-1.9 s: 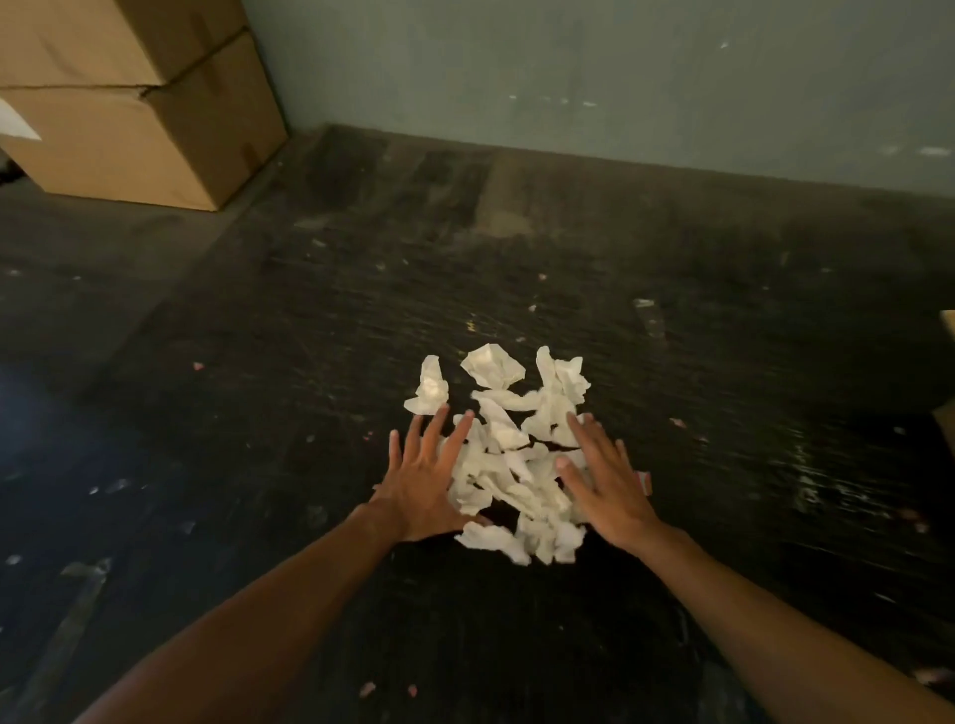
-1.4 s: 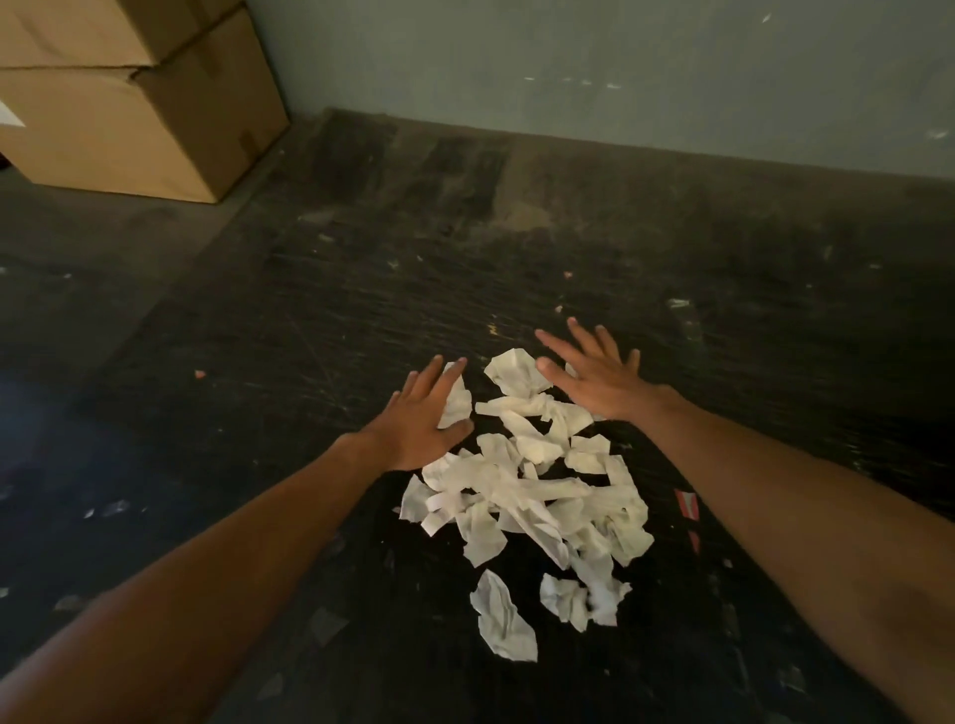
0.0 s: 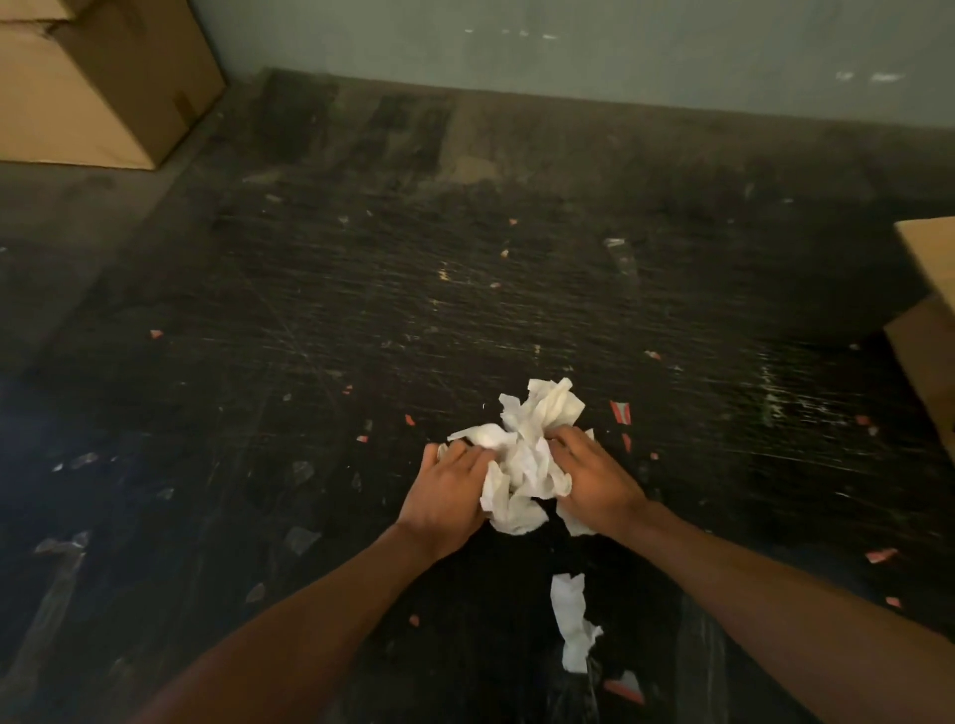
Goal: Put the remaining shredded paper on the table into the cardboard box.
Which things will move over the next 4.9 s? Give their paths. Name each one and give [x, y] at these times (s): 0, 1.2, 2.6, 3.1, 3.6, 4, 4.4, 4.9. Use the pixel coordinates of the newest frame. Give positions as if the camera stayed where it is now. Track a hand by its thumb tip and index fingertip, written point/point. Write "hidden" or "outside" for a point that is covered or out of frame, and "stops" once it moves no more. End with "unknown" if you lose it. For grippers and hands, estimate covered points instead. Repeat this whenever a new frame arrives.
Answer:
bunch of white shredded paper: [504, 463] [480, 598] [480, 436] [467, 407] [498, 436] [490, 439] [534, 389] outside
bunch of white shredded paper: [543, 440] [570, 627] [547, 485] [558, 483] [544, 652] [562, 610] [760, 508] outside
left hand: [490, 500]/[492, 465] [473, 723]/[525, 569] [489, 448]/[486, 426] [469, 412]/[465, 375] [495, 448]/[532, 409] [502, 429]/[490, 405] [546, 372]/[542, 398] outside
right hand: [549, 480]/[532, 450] [609, 646]/[541, 595] [536, 518]/[530, 478] [542, 478]/[537, 448] [543, 657]/[473, 646] [532, 608]/[534, 592] [720, 458]/[721, 456] outside

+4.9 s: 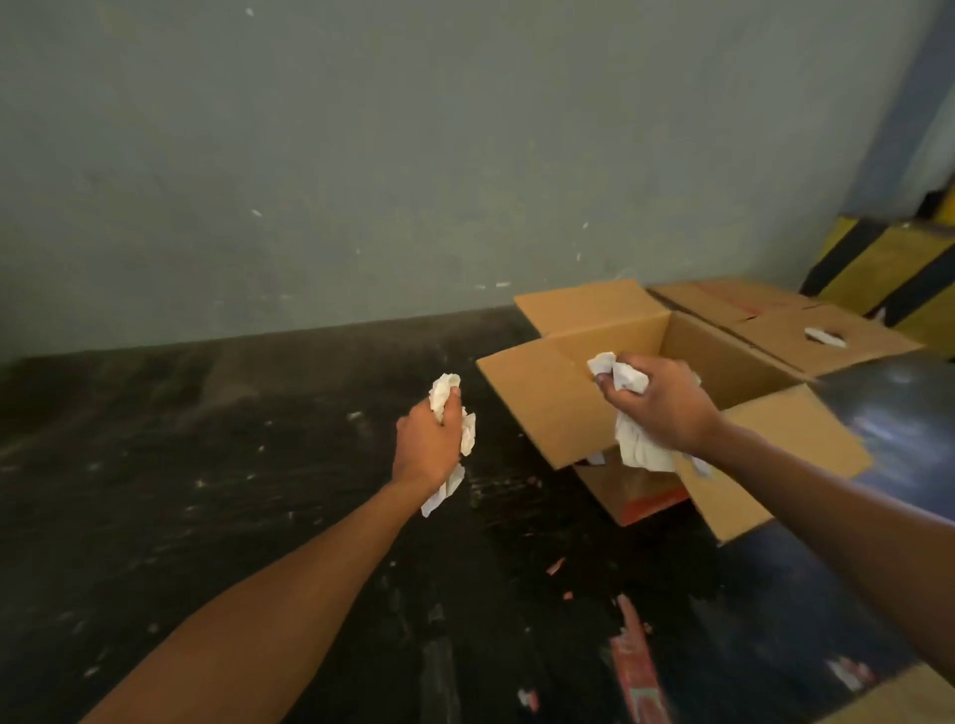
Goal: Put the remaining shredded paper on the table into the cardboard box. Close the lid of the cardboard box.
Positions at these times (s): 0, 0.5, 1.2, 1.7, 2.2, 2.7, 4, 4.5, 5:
bunch of white shredded paper: [448, 411] [634, 313] [637, 329] [636, 365] [620, 396] stops
bunch of white shredded paper: [633, 413] [810, 328] [718, 329] [696, 352] [684, 382] stops
left hand: [452, 390]/[466, 414] [634, 286]/[640, 324] [640, 310]/[636, 335] [671, 366]/[621, 345] [673, 413]/[617, 381] [676, 404]/[619, 371] [632, 402]/[601, 361] [630, 410]/[591, 378] [632, 408]/[596, 380]
right hand: [600, 379]/[608, 393] [761, 301]/[767, 319] [679, 322]/[671, 316] [662, 351]/[647, 334] [650, 395]/[632, 379] [651, 393]/[632, 374] [773, 357]/[764, 343] [806, 374]/[805, 384] [763, 367]/[749, 344]

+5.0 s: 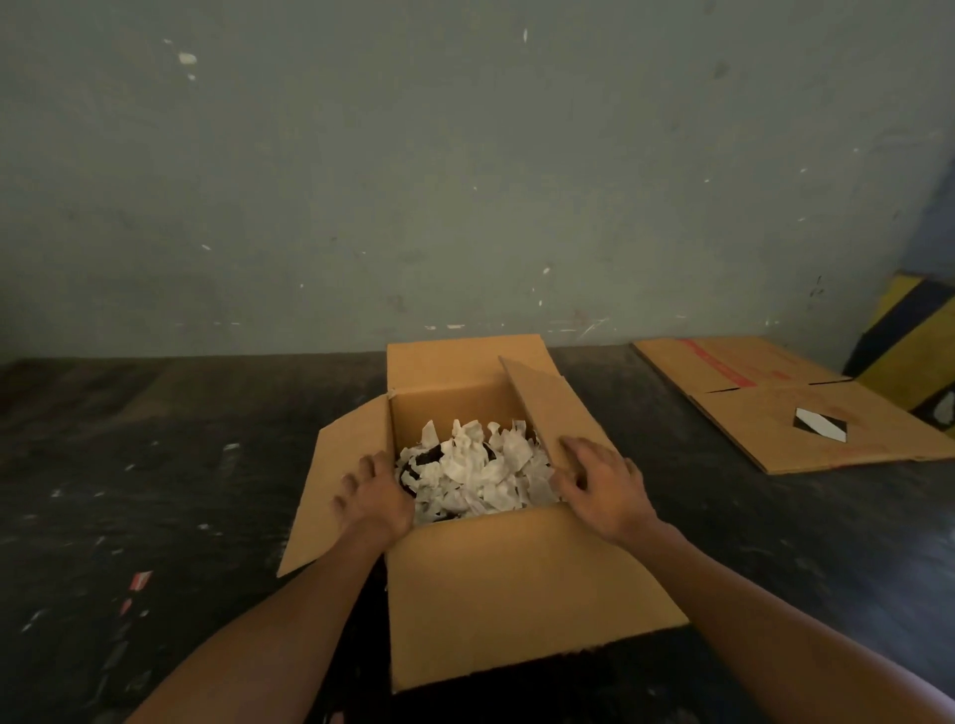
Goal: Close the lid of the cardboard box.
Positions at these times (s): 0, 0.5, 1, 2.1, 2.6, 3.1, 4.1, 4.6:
cardboard box with red print: [485, 500] [493, 490] [491, 487] [512, 497] [507, 488] [503, 478] [491, 476] [491, 474]
left hand: [406, 491]/[381, 451] [347, 492]/[295, 489] [283, 450]/[256, 434] [399, 501]/[426, 487] [387, 482]/[416, 496] [409, 473]/[379, 446] [393, 436]/[375, 419] [392, 437]/[373, 417]
right hand: [552, 466]/[564, 433] [509, 492]/[521, 465] [509, 494]/[519, 468] [624, 508]/[630, 472] [661, 456]/[634, 460] [592, 450]/[601, 420] [541, 368]/[560, 363] [579, 341]/[554, 359]

